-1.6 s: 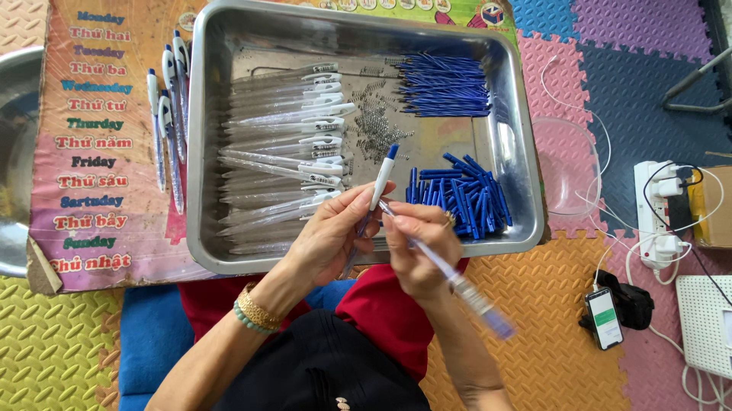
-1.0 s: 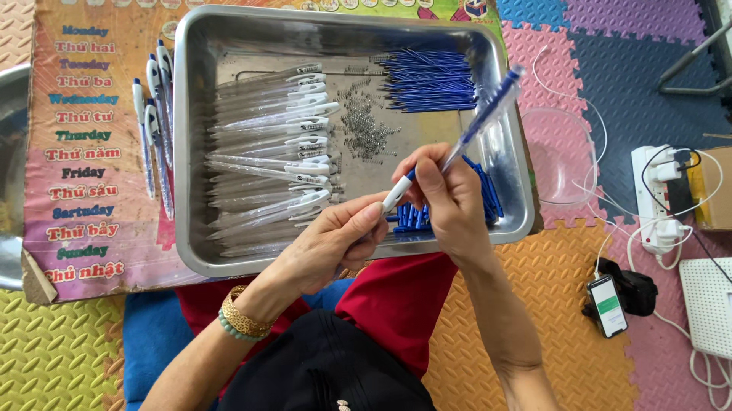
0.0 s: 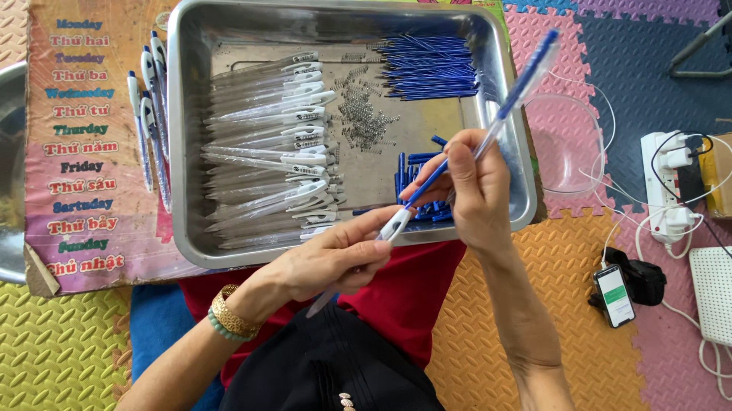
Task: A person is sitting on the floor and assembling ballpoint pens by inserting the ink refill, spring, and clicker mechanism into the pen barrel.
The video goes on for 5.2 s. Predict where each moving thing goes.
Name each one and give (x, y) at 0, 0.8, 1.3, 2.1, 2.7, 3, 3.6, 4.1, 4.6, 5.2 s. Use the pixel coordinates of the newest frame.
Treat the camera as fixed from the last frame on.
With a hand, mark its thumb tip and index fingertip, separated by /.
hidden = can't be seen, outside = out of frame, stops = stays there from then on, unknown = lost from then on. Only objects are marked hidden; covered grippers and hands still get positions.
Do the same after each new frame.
clear pen with blue end: (509, 105) (393, 137) (386, 133) (498, 75) (524, 67) (557, 42) (511, 22) (574, 69) (551, 109) (494, 112)
clear pen barrel with white clip: (360, 260) (329, 248) (329, 238) (334, 230) (341, 179) (333, 138) (340, 111) (259, 75) hidden hidden
thin blue ink refill: (399, 188) (388, 188) (387, 180) (412, 166) (422, 151) (446, 110) (435, 83) hidden hidden hidden
left hand: (385, 241)/(412, 207) (356, 218)/(375, 186) (357, 210)/(374, 180) (369, 213)/(389, 180) (380, 182)/(373, 171) (368, 145)/(357, 145) (370, 91)/(357, 114) (309, 75)/(294, 72) (348, 105)/(343, 65) (327, 111)/(339, 86)
right hand: (465, 145)/(451, 146) (399, 169)/(400, 169) (404, 158)/(401, 158) (458, 123)/(456, 128) (480, 111)/(478, 114) (508, 80)/(505, 87) (486, 47)/(485, 45) (564, 79)/(526, 105) (541, 119)/(504, 137) (486, 132)/(458, 154)

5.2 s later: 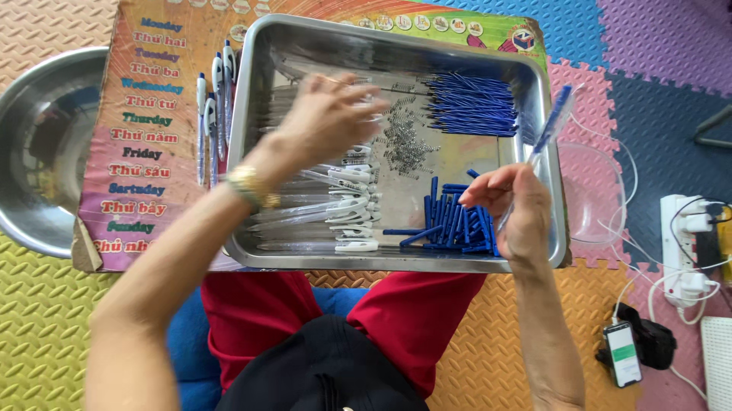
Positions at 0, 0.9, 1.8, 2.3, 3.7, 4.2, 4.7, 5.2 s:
clear pen with blue end: (536, 152) (563, 203) (518, 242) (496, 247) (504, 263) (455, 314) (497, 184) (545, 138)
clear pen barrel with white clip: (201, 130) (195, 130) (309, 206) (372, 233) (386, 251) (391, 242) (389, 247) (387, 260)
blue plastic clicker tube: (201, 75) (196, 75) (324, 127) (397, 166) (422, 186) (425, 180) (442, 194) (473, 185)
left hand: (371, 129)/(386, 108) (195, 121)/(190, 121) (304, 208)/(329, 178) (373, 231)/(391, 204) (392, 247)/(411, 216) (397, 240)/(409, 209) (400, 243)/(422, 210) (396, 258)/(420, 224)
right hand: (527, 170)/(495, 186) (558, 214)/(520, 227) (456, 240)/(460, 230) (433, 235)/(437, 230) (426, 235)/(436, 239) (404, 251)/(413, 250) (445, 194)/(429, 189) (512, 153)/(495, 163)

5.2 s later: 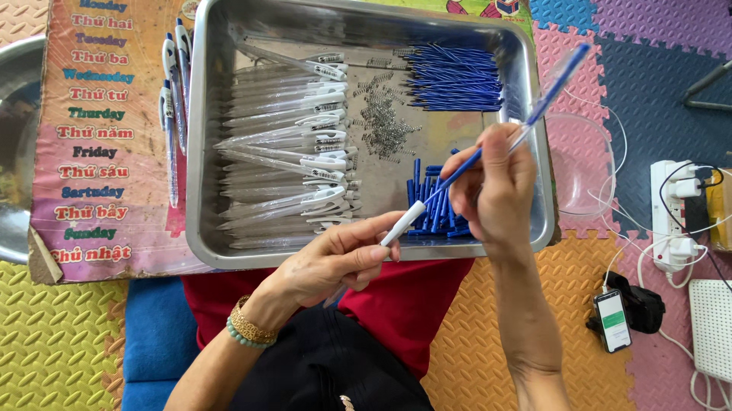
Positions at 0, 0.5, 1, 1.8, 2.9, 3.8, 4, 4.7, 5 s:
clear pen with blue end: (535, 115) (576, 117) (604, 118) (505, 123) (472, 53) (457, 61) (456, 62) (468, 52) (612, 140)
clear pen barrel with white clip: (375, 251) (366, 259) (328, 255) (327, 235) (322, 175) (251, 71) stops
thin blue ink refill: (432, 196) (449, 195) (430, 190) (427, 186) (444, 83) hidden hidden hidden hidden
blue plastic clicker tube: (461, 169) (502, 153) (524, 148) hidden hidden hidden hidden hidden hidden
left hand: (383, 251)/(407, 213) (382, 256)/(409, 228) (359, 258)/(386, 233) (357, 235)/(382, 215) (341, 173)/(357, 153) (398, 73)/(395, 80) (389, 68)/(392, 82) (374, 78)/(365, 92) (187, 42)/(192, 22)
right hand: (501, 132)/(483, 144) (549, 123)/(529, 129) (562, 120)/(544, 133) (472, 158)/(461, 153) (468, 82)/(465, 71) (467, 83)/(462, 78) (467, 84)/(463, 76) (474, 76)/(469, 68) (558, 158)/(534, 165)

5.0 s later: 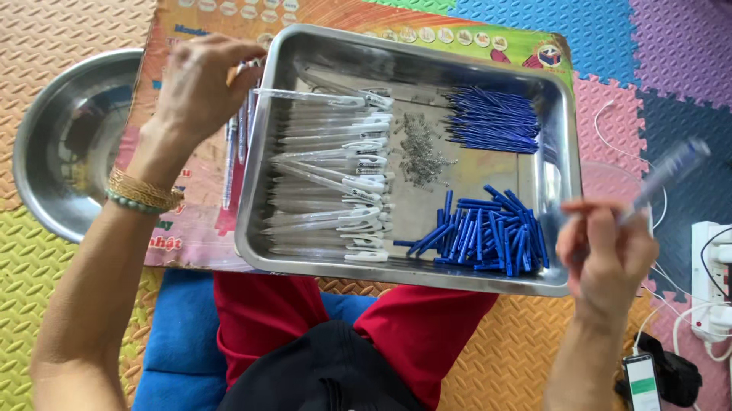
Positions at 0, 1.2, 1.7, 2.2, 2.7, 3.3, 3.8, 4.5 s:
clear pen with blue end: (648, 192) (630, 266) (587, 259) (588, 259) (589, 259) (510, 272) (510, 280) (500, 294)
clear pen barrel with white clip: (230, 160) (237, 142) (243, 146) (254, 148) (267, 169) (386, 243) (391, 249) (401, 246)
blue plastic clicker tube: hidden hidden hidden hidden (295, 86) (430, 185) (432, 192) (432, 194)
left hand: (264, 68)/(271, 53) (236, 130)/(221, 138) (249, 143)/(236, 140) (264, 136)/(261, 136) (273, 143)/(292, 122) (390, 214)/(416, 220) (396, 221)/(424, 223) (402, 231)/(421, 213)
right hand: (593, 203)/(568, 207) (594, 276)/(571, 271) (568, 264)/(545, 264) (522, 215)/(511, 228) (588, 254)/(547, 247) (440, 244)/(454, 246) (436, 243)/(451, 246) (428, 249)/(440, 255)

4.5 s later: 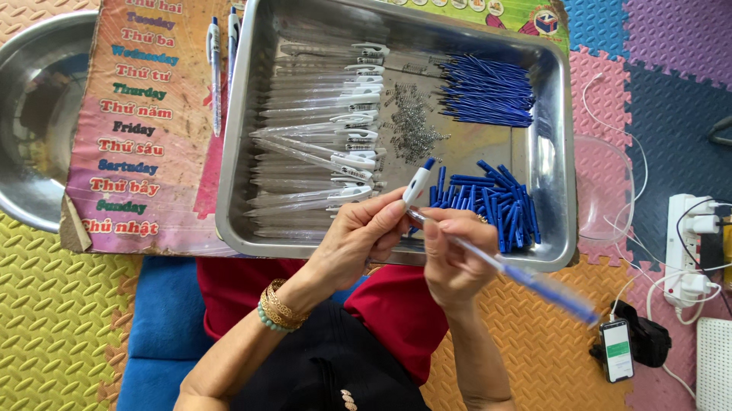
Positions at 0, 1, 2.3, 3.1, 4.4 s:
clear pen with blue end: (500, 265) (501, 265) (531, 153) (587, 132) (530, 180)
clear pen barrel with white clip: (397, 219) (396, 228) (403, 233) (396, 259) (370, 256)
blue plastic clicker tube: (429, 164) (433, 168) (461, 195) (496, 183) hidden
left hand: (397, 204)/(416, 185) (399, 202)/(426, 198) (422, 218)/(451, 200) (421, 230)/(445, 210) (405, 223)/(433, 209)
right hand: (425, 221)/(438, 228) (429, 226)/(445, 233) (477, 174)/(456, 187) (545, 150)/(529, 155) (501, 176)/(492, 177)

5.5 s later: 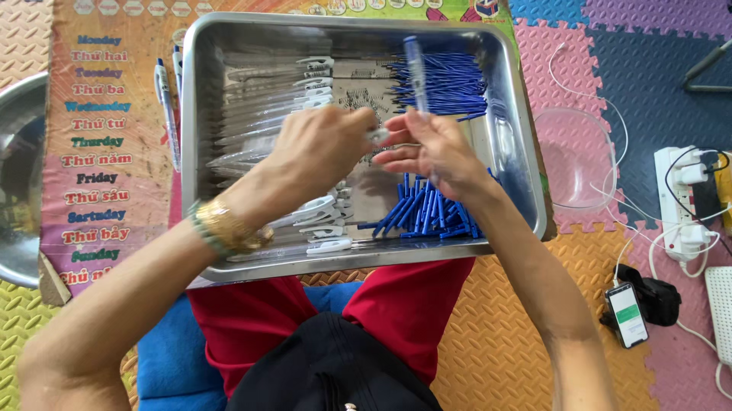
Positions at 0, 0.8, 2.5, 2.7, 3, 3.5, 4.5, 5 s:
clear pen with blue end: (420, 89) (399, 80) (481, 197) (511, 237) (477, 283) (462, 274) (448, 273) hidden
clear pen barrel with white clip: (326, 146) (263, 70) hidden hidden hidden hidden hidden hidden
left hand: (360, 142)/(356, 141) (310, 71)/(310, 79) unknown
right hand: (408, 110)/(388, 127) (384, 111)/(385, 114) (445, 219)/(424, 216) (474, 263)/(447, 256) (453, 307)/(422, 299) (440, 290)/(415, 289) (424, 291)/(404, 289) unknown

